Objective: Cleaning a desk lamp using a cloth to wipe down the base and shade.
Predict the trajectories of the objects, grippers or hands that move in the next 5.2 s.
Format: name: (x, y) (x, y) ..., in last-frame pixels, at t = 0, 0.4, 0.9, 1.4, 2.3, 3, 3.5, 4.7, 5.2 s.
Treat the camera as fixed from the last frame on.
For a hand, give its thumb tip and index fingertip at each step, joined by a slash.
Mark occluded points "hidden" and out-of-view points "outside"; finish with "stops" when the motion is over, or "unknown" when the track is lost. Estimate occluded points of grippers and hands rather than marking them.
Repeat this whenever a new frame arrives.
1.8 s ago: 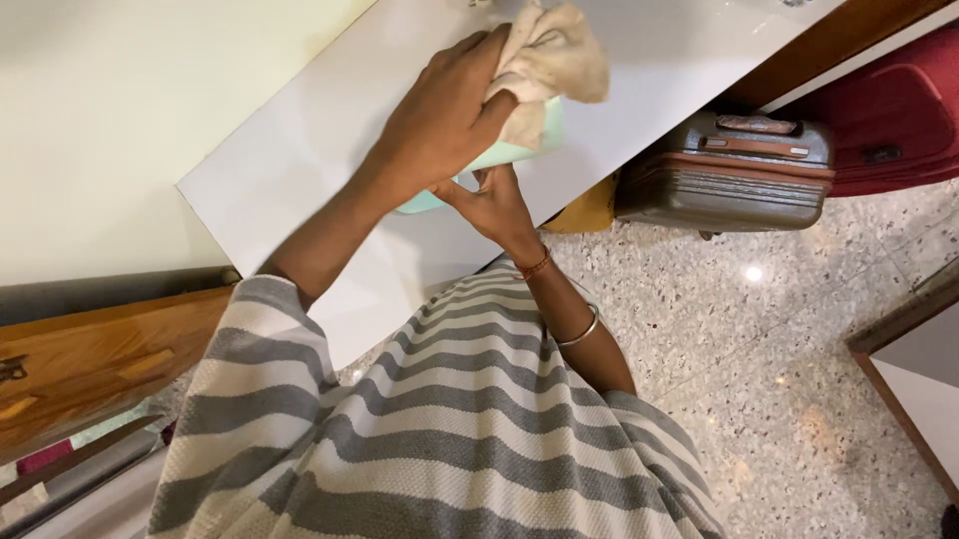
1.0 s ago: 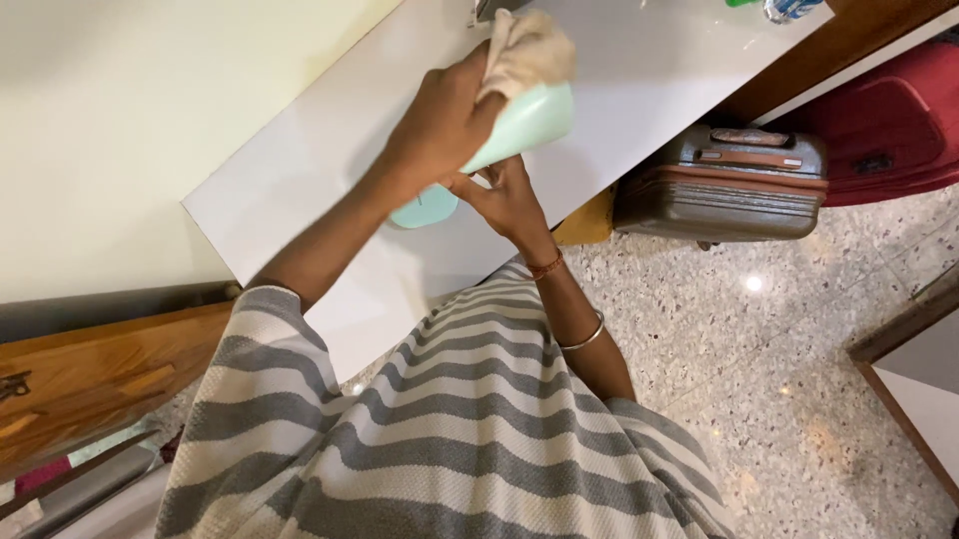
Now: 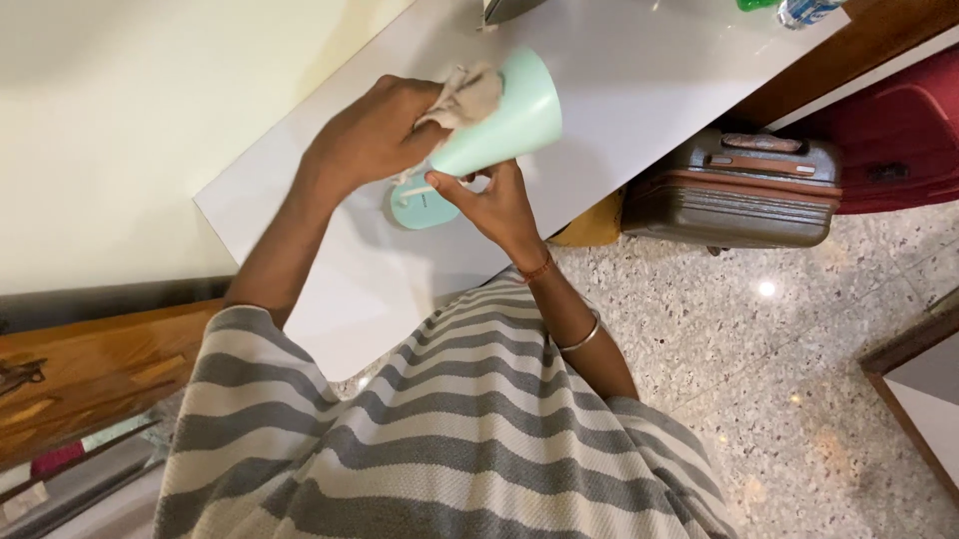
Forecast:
mint green desk lamp: (502, 127) (572, 124) (531, 146) (488, 161) (503, 146) (474, 157) (503, 134) (439, 207) (429, 184)
beige cleaning cloth: (465, 97) (542, 102) (569, 74) (520, 115) (478, 139) (420, 88) (404, 121) (464, 151) (304, 86)
left hand: (442, 134)/(449, 118) (525, 188)/(557, 128) (558, 89)/(550, 44) (526, 145)/(479, 67) (494, 196)/(457, 88) (444, 123)/(432, 127) (343, 159)/(345, 94) (436, 187)/(457, 168) (270, 120)/(261, 59)
right hand: (430, 178)/(442, 160) (475, 189)/(493, 151) (446, 184)/(462, 169) (430, 200)/(445, 153) (426, 208)/(435, 193) (447, 219)/(458, 163) (470, 177)/(467, 166) (452, 247)/(447, 177) (459, 256)/(451, 214)

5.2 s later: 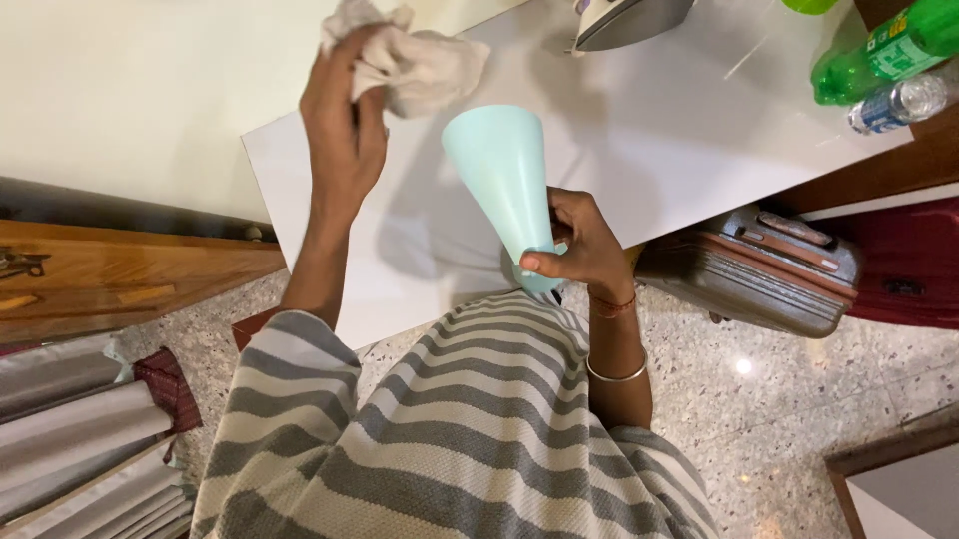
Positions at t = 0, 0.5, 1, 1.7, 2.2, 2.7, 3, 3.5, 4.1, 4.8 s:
mint green desk lamp: (506, 183) (527, 193) (518, 200) (475, 180) (446, 222) (477, 173) (505, 166) (516, 160) (513, 152) (546, 176)
beige cleaning cloth: (412, 63) (489, 157) (489, 127) (395, 144) (432, 116) (374, 102) (458, 147) (466, 146) (440, 154) (508, 102)
left hand: (370, 90)/(380, 29) (469, 208)/(488, 176) (482, 179)/(495, 148) (414, 195)/(407, 152) (446, 164)/(448, 130) (395, 125)/(390, 84) (472, 203)/(477, 170) (475, 200)/(489, 175) (446, 187)/(462, 166) (526, 173)/(540, 150)
right hand: (522, 260)/(518, 216) (503, 246)/(507, 211) (506, 243)/(509, 211) (448, 255)/(496, 158) (425, 277)/(456, 188) (464, 248)/(508, 162) (478, 237)/(519, 155) (487, 234)/(533, 154) (493, 233)/(537, 153) (531, 228)/(545, 179)

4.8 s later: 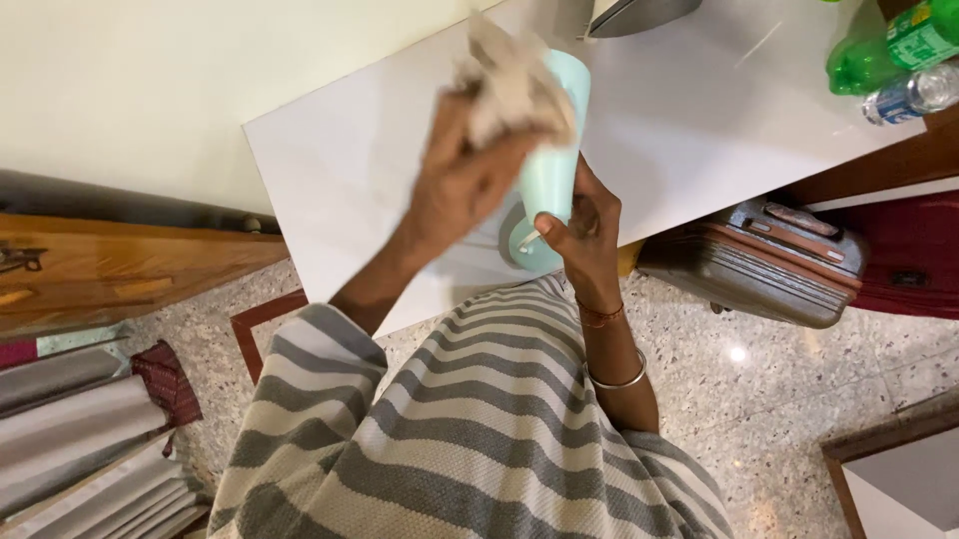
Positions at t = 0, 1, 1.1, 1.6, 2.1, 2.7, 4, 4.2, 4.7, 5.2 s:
mint green desk lamp: (551, 165) (549, 148) (546, 142) (560, 171) (603, 201) (598, 176) (571, 168) (569, 170) (529, 166) (590, 178)
beige cleaning cloth: (514, 87) (520, 184) (523, 182) (552, 118) (561, 118) (543, 137) (513, 197) (503, 199) (467, 213) (534, 192)
left hand: (532, 161)/(546, 137) (498, 136)/(515, 111) (493, 138)/(516, 113) (481, 163)/(518, 136) (518, 157)/(533, 123) (550, 211)/(562, 186) (519, 238)/(524, 213) (509, 226)/(513, 200) (477, 214)/(478, 193) (532, 231)/(540, 219)
right hand: (535, 218)/(550, 168) (578, 210)/(578, 157) (577, 199)/(579, 152) (581, 204)/(598, 151) (657, 186)/(639, 158) (633, 175)/(615, 140) (621, 178)/(622, 133) (611, 180)/(604, 140) (559, 186)/(576, 146) (645, 156)/(604, 146)

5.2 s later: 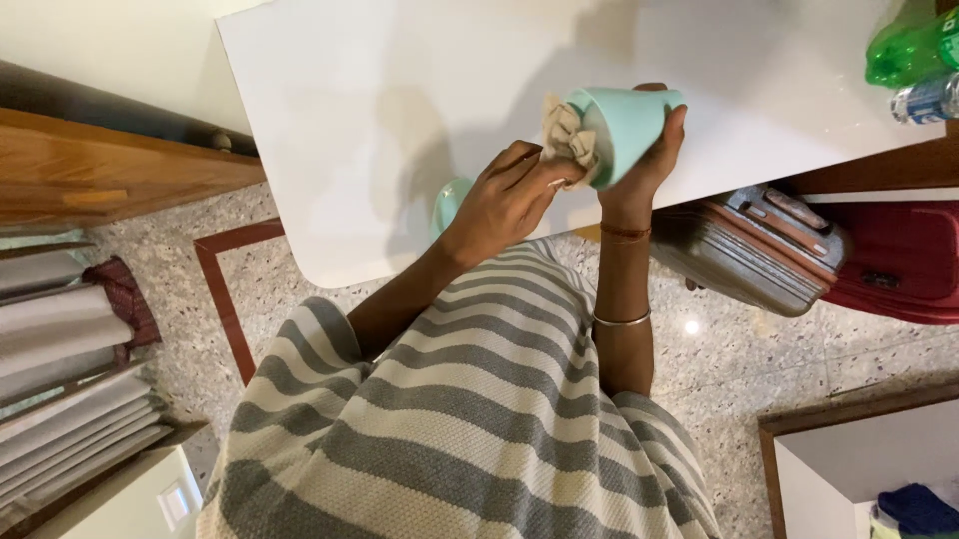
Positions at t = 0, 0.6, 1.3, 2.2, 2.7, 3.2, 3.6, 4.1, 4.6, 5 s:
mint green desk lamp: (623, 130) (691, 131) (672, 148) (648, 159) (634, 193) (652, 170) (654, 155) (664, 170) (647, 156) (621, 161)
beige cleaning cloth: (568, 138) (545, 195) (558, 134) (610, 126) (658, 125) (625, 160) (656, 187) (642, 145) (547, 75) (635, 93)
left hand: (559, 182)/(571, 169) (519, 187)/(533, 173) (554, 157)/(541, 110) (595, 195)/(609, 167) (656, 185)/(677, 151) (599, 205)/(622, 175) (608, 232)/(664, 218) (607, 177)/(631, 145) (534, 122)/(541, 81) (615, 122)/(636, 63)
right hand: (689, 109)/(644, 94) (712, 129)/(659, 116) (673, 157)/(637, 164) (685, 168)/(631, 147) (672, 156)/(623, 129) (688, 170)/(629, 133) (652, 189)/(617, 181) (710, 155)/(647, 130) (694, 158)/(653, 156) (698, 154)/(642, 130)

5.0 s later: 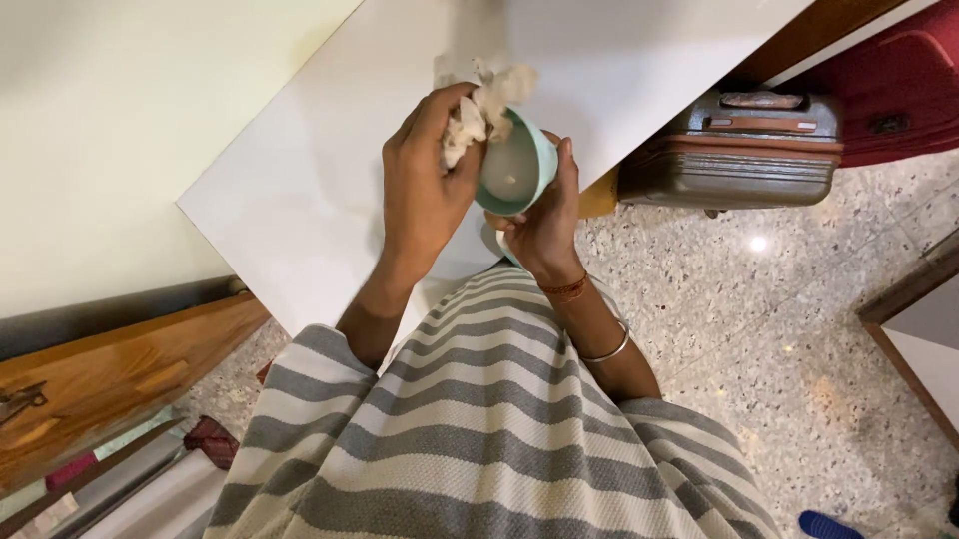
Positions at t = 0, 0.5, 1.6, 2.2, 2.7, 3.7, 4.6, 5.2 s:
mint green desk lamp: (512, 166) (566, 157) (512, 215) (485, 258) (512, 255) (555, 229) (599, 174) (581, 166)
beige cleaning cloth: (485, 108) (469, 118) (428, 187) (382, 228) (431, 244) (525, 193) (534, 157) (517, 180)
left hand: (482, 137)/(471, 83) (446, 136)/(453, 104) (440, 223)/(443, 213) (404, 257)/(399, 256) (469, 283)/(460, 256) (510, 229)/(517, 192) (541, 211)/(552, 149) (534, 222)/(530, 185)
right hand: (575, 139)/(522, 133) (621, 153)/(564, 156) (575, 184)/(537, 178) (544, 222)/(507, 207) (552, 195)/(508, 198) (589, 176)/(538, 170) (659, 146)/(615, 124) (635, 179)/(619, 144)

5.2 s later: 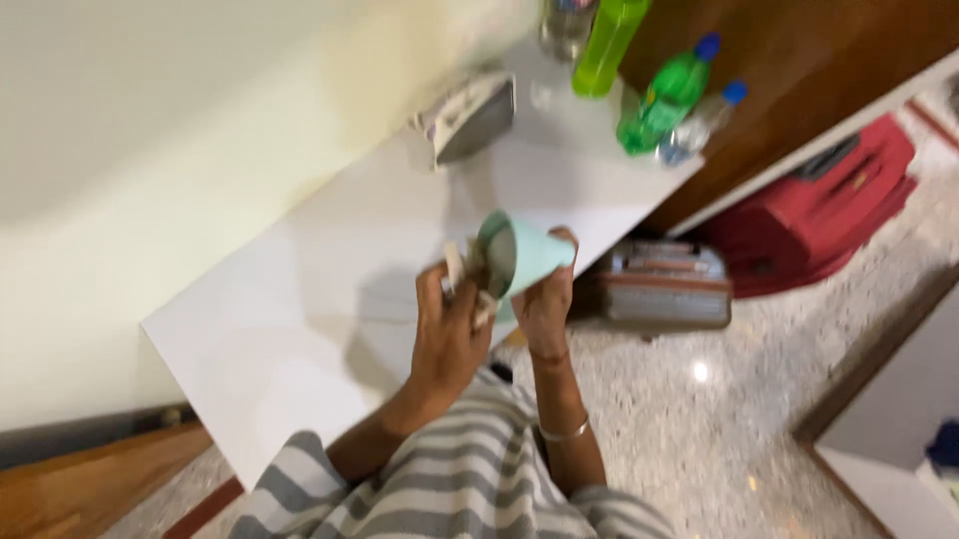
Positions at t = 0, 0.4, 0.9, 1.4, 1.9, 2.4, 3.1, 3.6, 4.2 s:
mint green desk lamp: (523, 256) (512, 251) (518, 229) (512, 214) (424, 241) (418, 255) (394, 302) (520, 259) (538, 203)
beige cleaning cloth: (469, 275) (452, 282) (498, 251) (430, 284) (359, 264) (374, 293) (356, 230) (417, 249) (527, 175)
left hand: (488, 309)/(480, 278) (485, 315)/(472, 284) (501, 277)/(505, 257) (419, 259)/(429, 249) (332, 273)/(320, 219) (367, 279)/(361, 252) (344, 270)/(338, 247) (396, 230)/(376, 204) (509, 187)/(513, 139)
right hand: (569, 264)/(552, 236) (526, 276)/(536, 249) (530, 256)/(544, 216) (539, 251)/(535, 211) (461, 261)/(453, 227) (461, 270)/(444, 234) (431, 322)/(416, 271) (548, 223)/(500, 214) (546, 206)/(521, 209)

